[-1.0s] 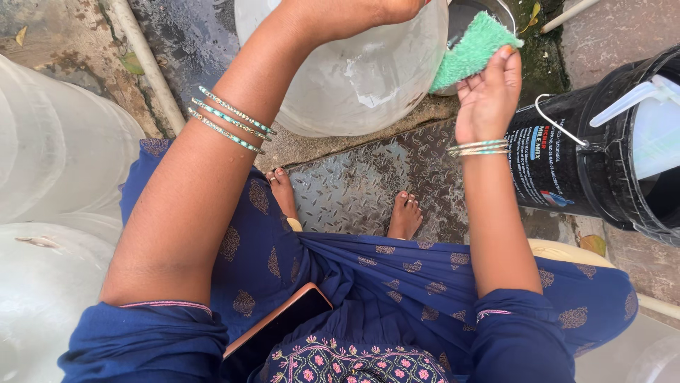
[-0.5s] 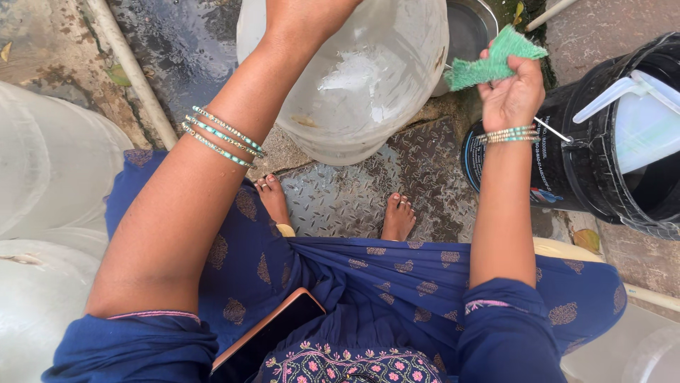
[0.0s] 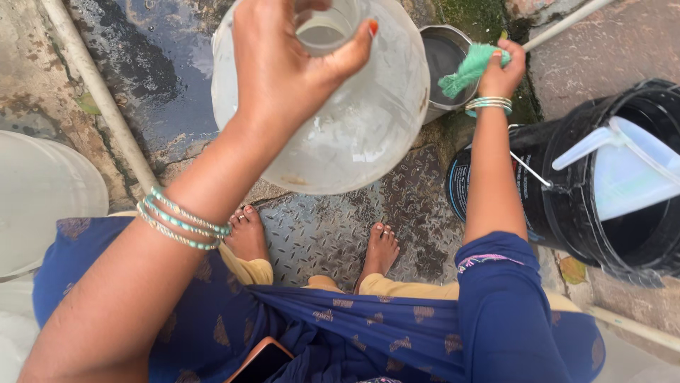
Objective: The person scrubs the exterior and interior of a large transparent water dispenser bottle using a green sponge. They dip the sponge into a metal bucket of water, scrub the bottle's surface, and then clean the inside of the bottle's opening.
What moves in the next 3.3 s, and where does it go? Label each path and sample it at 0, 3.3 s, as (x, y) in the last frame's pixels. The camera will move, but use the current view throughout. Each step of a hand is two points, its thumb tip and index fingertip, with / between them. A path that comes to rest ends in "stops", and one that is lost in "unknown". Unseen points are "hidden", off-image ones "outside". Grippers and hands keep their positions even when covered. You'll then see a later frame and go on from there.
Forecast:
large transparent water dispenser bottle: (324, 94) (269, 85)
green scrubbing sponge: (471, 69) (299, 119)
left hand: (370, 22)/outside (353, 17)/outside
right hand: (493, 36)/(501, 22) (286, 150)/(302, 89)

